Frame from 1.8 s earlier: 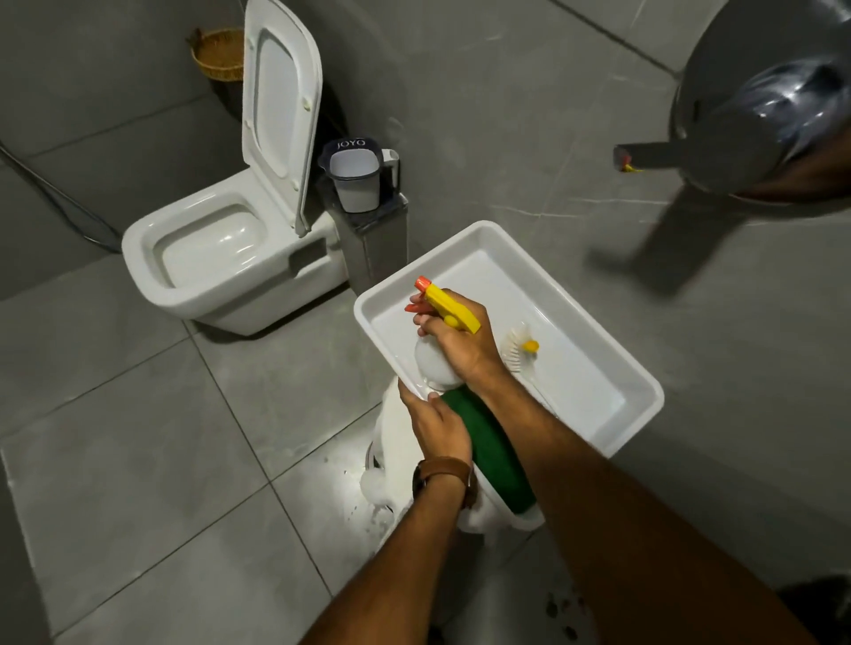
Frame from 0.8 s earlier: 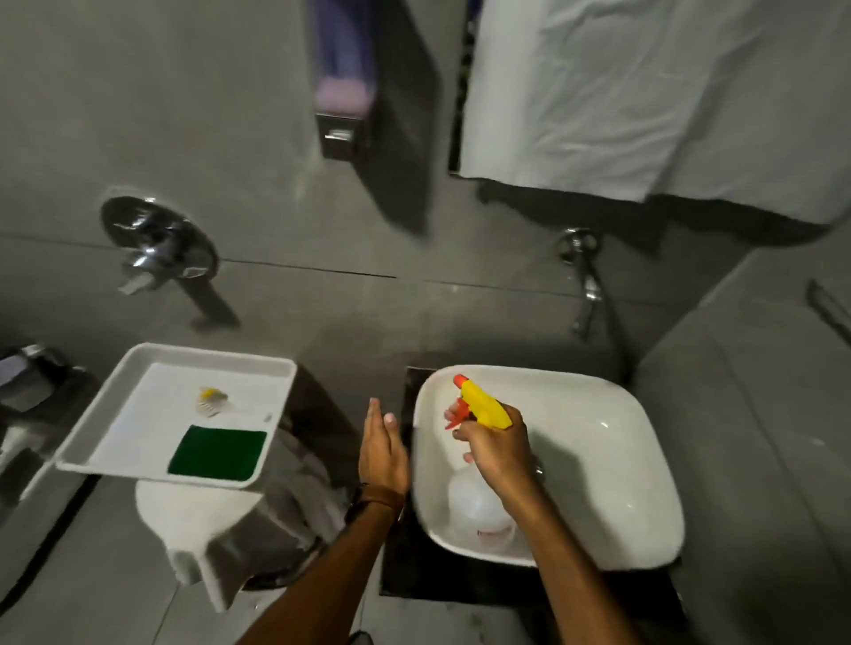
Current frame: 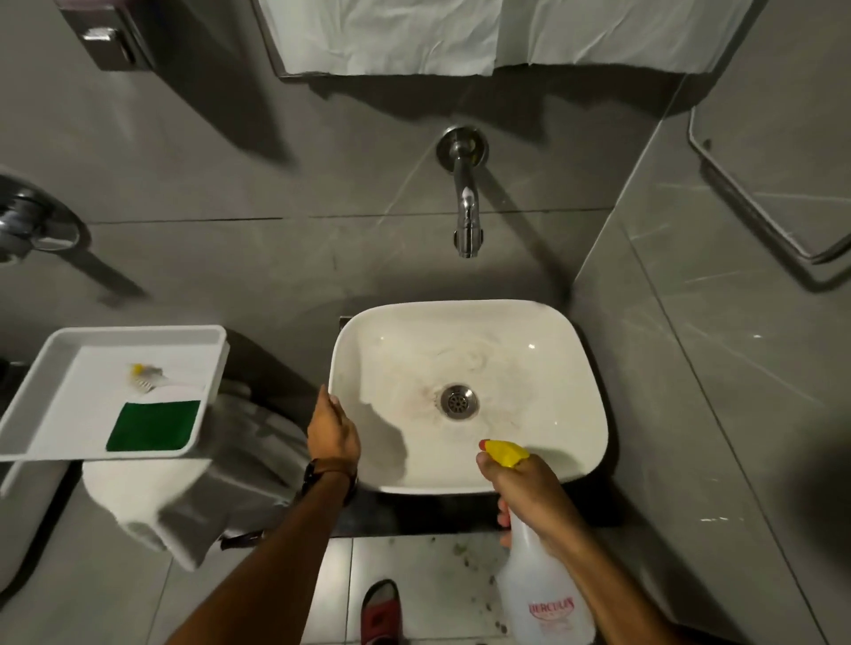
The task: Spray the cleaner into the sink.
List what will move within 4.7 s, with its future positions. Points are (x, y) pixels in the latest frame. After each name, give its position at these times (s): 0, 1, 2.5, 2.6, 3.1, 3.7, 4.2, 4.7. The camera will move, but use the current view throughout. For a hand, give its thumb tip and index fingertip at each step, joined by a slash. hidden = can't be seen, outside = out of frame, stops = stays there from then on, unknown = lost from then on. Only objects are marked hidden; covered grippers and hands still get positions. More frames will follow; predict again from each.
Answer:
spray bottle with yellow trigger head: (535, 565) (528, 442) (605, 579) (627, 586) (603, 556) (584, 538) (568, 513) (496, 504)
right hand: (481, 452)/(477, 442) (503, 350)/(502, 372) (533, 454)/(550, 494) (555, 454)/(570, 496) (557, 433)/(565, 479) (538, 418)/(542, 448) (534, 400)/(538, 433) (455, 397)/(460, 422)

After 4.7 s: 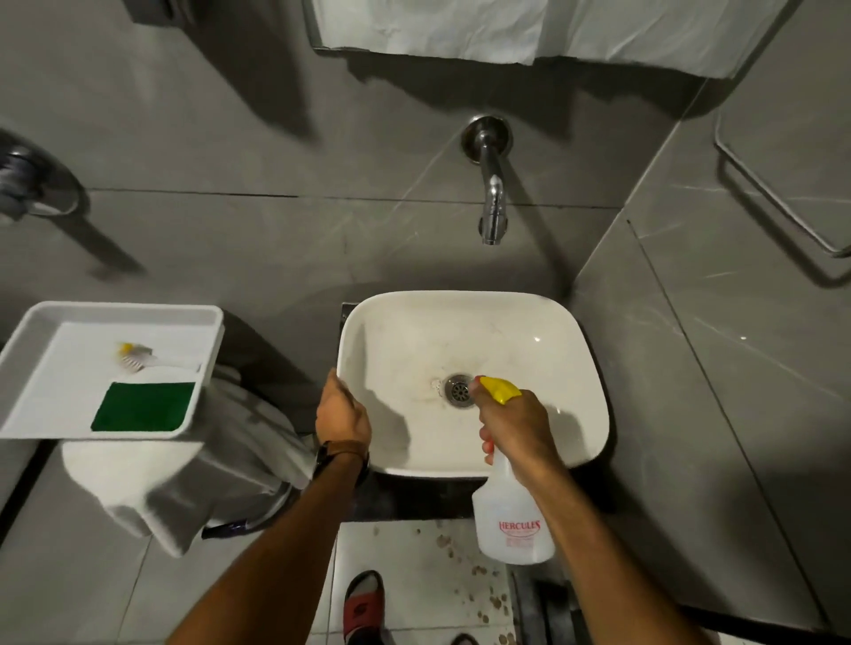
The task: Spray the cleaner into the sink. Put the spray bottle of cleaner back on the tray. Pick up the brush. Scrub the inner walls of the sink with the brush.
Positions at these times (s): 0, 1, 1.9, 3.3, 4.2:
spray bottle with yellow trigger head: (508, 485) (65, 375) (71, 400) stops
white and yellow scrub brush: (145, 360) hidden (160, 362) (525, 437) (387, 429)
left hand: (346, 391)/(345, 375) (63, 428)/(34, 440) (72, 428)/(53, 441) (350, 376)/(333, 358) (353, 374)/(335, 356)
right hand: (473, 381)/(475, 406) outside (152, 364)/(164, 359) (519, 450)/(517, 451) (396, 447)/(395, 445)

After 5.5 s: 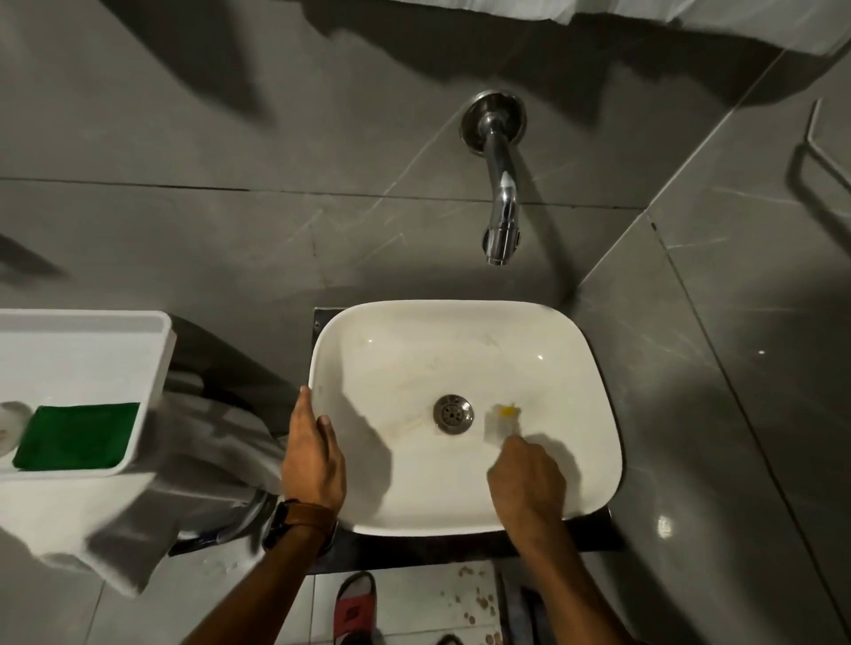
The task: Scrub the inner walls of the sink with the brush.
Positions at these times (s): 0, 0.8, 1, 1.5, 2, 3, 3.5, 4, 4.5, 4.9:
white and yellow scrub brush: (507, 430) (373, 356) (385, 371) (359, 394) (394, 439) (371, 353) (558, 453) (394, 359) (383, 464) (508, 467)
right hand: (513, 456)/(510, 454) (378, 383)/(376, 373) (395, 396)/(390, 387) (347, 424)/(354, 417) (400, 469)/(397, 459) (362, 368)/(356, 363) (565, 454)/(570, 455) (401, 393)/(396, 384) (407, 490)/(409, 480) (513, 492)/(511, 487)

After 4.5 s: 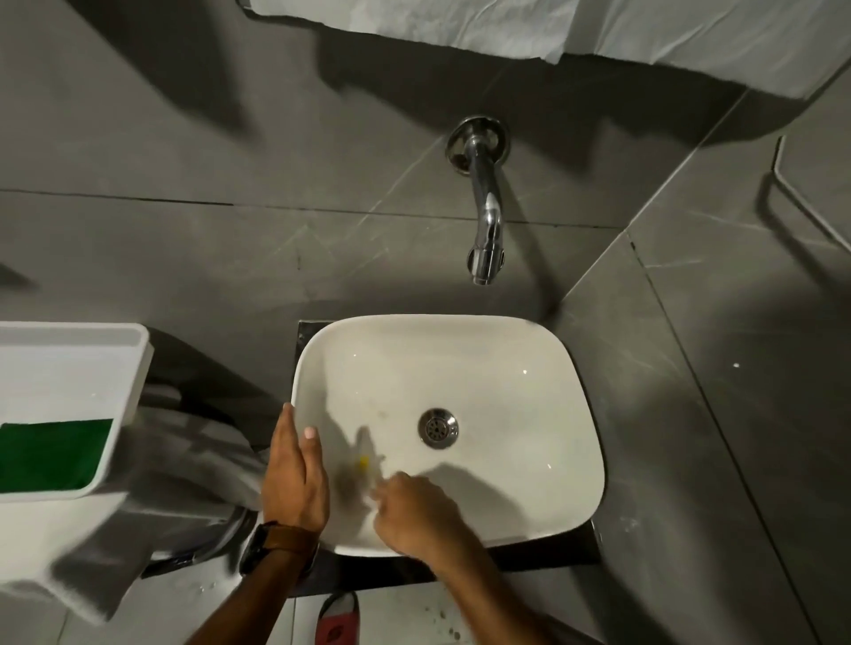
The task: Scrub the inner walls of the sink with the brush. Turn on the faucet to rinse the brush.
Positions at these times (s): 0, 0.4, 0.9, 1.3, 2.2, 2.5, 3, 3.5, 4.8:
white and yellow scrub brush: (367, 483) (493, 484) (501, 484) (389, 528) (516, 372) (414, 386) (536, 488) (497, 397) (499, 327)
left hand: (311, 429)/(286, 403) (311, 428)/(287, 403) (310, 429)/(287, 404) (309, 429)/(287, 405) (311, 431)/(287, 404) (312, 429)/(288, 404) (325, 395)/(308, 375) (468, 266)/(470, 249) (503, 258)/(492, 238)
right hand: (391, 510)/(393, 499) (498, 510)/(496, 505) (510, 501)/(510, 498) (410, 526)/(429, 544) (513, 398)/(516, 378) (415, 417)/(414, 405) (544, 500)/(540, 496) (512, 413)/(498, 428) (526, 331)/(512, 340)

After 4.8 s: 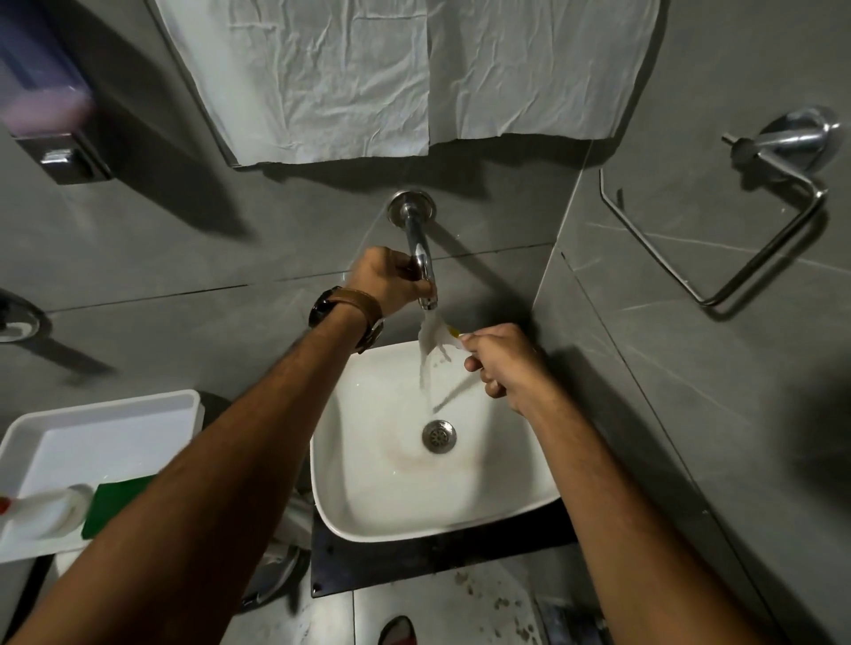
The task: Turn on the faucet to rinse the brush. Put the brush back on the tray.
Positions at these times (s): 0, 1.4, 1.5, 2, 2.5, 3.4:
white and yellow scrub brush: (448, 339) (461, 374) (469, 447) (468, 501) (223, 441) (111, 460)
left hand: (436, 288)/(427, 275) (451, 283)/(420, 276) (451, 282)/(418, 277) (343, 419)/(346, 426) (60, 511)/(72, 506) (61, 541)/(18, 562)
right hand: (468, 338)/(461, 347) (480, 384)/(472, 393) (484, 446)/(491, 453) (483, 506)/(479, 505) (236, 446)/(241, 440) (150, 463)/(136, 449)

